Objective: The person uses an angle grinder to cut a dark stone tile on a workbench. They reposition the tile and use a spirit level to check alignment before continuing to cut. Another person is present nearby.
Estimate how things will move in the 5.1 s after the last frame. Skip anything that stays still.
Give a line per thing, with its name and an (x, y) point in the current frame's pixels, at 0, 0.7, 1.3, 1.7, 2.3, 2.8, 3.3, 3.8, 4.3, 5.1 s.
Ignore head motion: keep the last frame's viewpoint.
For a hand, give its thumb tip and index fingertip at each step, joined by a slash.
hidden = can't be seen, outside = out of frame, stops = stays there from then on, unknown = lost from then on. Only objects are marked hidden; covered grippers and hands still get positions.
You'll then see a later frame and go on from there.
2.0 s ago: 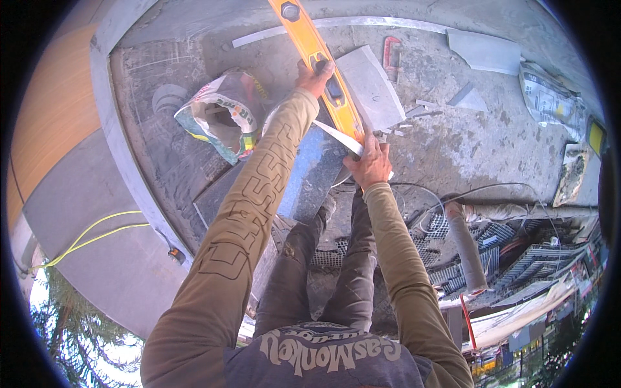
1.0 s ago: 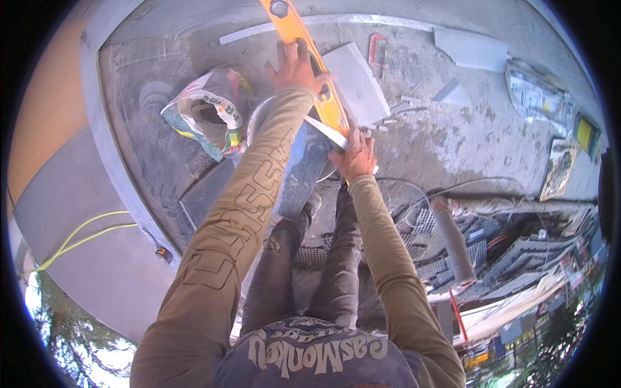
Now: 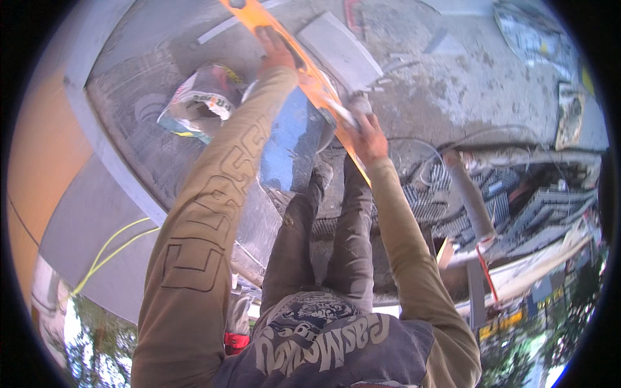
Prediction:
thin pointed white tile offcut: (344, 114) (347, 46) (345, 46) (346, 47) (351, 48) hidden hidden hidden hidden (360, 107)
left hand: (313, 81)/(269, 30) (314, 72)/(270, 32) (305, 62)/(278, 34) (308, 61)/(271, 31) (314, 74)/(270, 33) (312, 78)/(280, 35) (317, 80)/(277, 35) (302, 66)/(275, 36) (307, 70)/(273, 30) (314, 81)/(269, 32)
right hand: (347, 128)/(356, 106) (309, 49)/(317, 49) (306, 49)/(312, 46) (308, 51)/(314, 49) (312, 55)/(317, 52) (332, 78)/(337, 78) (346, 95)/(351, 92) (321, 63)/(325, 60) (320, 57)/(322, 57) (336, 138)/(359, 125)

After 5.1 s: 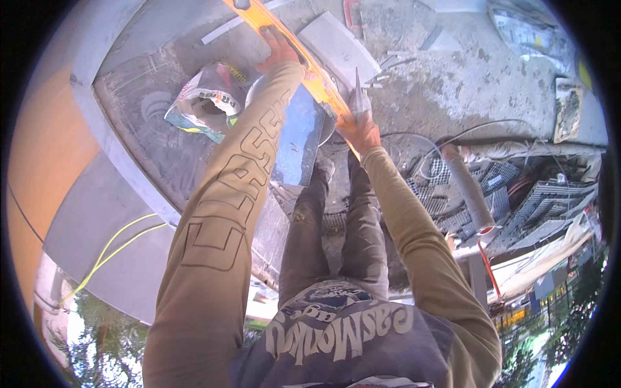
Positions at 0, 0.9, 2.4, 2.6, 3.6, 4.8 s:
orange spirit level: (320, 87) (545, 214) hidden hidden hidden hidden
thin pointed white tile offcut: (359, 99) (565, 268) hidden hidden hidden hidden
left hand: (315, 75)/(272, 29) (267, 205)/(260, 197) (340, 213)/(332, 209) (334, 222)/(325, 217) (276, 236)/(274, 229) (262, 162)/(267, 160)
right hand: (337, 128)/(359, 116) (521, 262)/(551, 237) unknown

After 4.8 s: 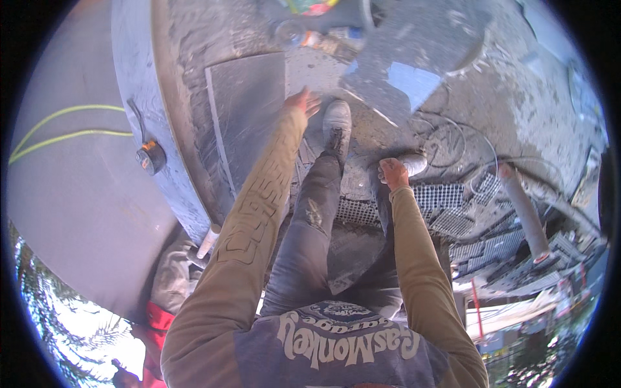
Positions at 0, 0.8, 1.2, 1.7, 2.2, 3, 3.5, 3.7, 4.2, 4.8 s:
dusty orange and white angle grinder: (312, 40) (312, 41) (304, 83) (321, 83) (314, 79) (311, 73) (314, 87) (322, 85) (311, 85) (309, 104)
blue and white industrial plug: (347, 34) (347, 34) (348, 24) (348, 70) (356, 44) (340, 72) (342, 95) (354, 101) (360, 109) (334, 114)
blue and white industrial socket connector: hidden hidden hidden (376, 83) (376, 83) (380, 88) (382, 91) (388, 78) (391, 64) (358, 112)
left hand: (308, 87)/(312, 91) (328, 41)/(311, 48) (310, 81)/(312, 80) (325, 80)/(330, 78) (324, 78)/(320, 73) (314, 74)/(320, 68) (322, 91)/(322, 83) (337, 98)/(335, 89) (319, 86)/(317, 77) (318, 97)/(323, 94)
right hand: (382, 160)/(381, 163) (354, 45)/(358, 49) (331, 31)/(347, 33) (342, 78)/(343, 73) (342, 44)/(358, 48) (356, 86)/(364, 79) (373, 93)/(373, 86) (371, 88)/(364, 83) (374, 82)/(374, 70) (345, 124)/(354, 108)

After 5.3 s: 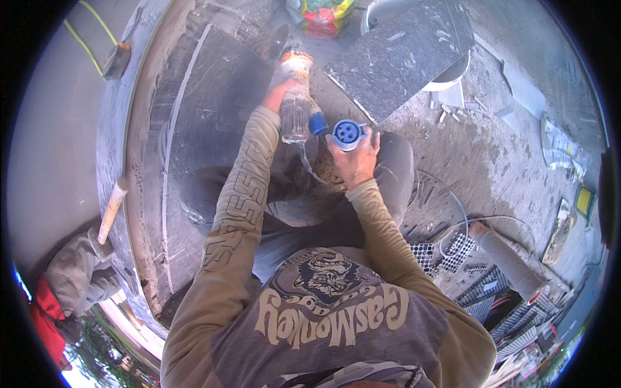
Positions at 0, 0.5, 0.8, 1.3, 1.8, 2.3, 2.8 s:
dusty orange and white angle grinder: (295, 89) (287, 79) (289, 82) (290, 81) (292, 79) (288, 84) (295, 84)
blue and white industrial plug: (315, 118) (310, 106) (312, 108) (315, 105) (314, 107) (308, 107) (314, 109)
blue and white industrial socket connector: (347, 136) (332, 136) (330, 137) (329, 134) (329, 134) (319, 127) (322, 125)
left hand: (293, 81)/(305, 83) (285, 72)/(298, 72) (287, 72)/(300, 72) (290, 72)/(301, 72) (291, 72)/(303, 73) (286, 75)/(297, 77) (293, 78)/(303, 79)
right hand: (326, 142)/(352, 129) (327, 147)/(338, 142) (333, 143)/(335, 147) (334, 140)/(333, 147) (334, 136)/(326, 143) (320, 129)/(324, 137) (320, 127)/(326, 136)

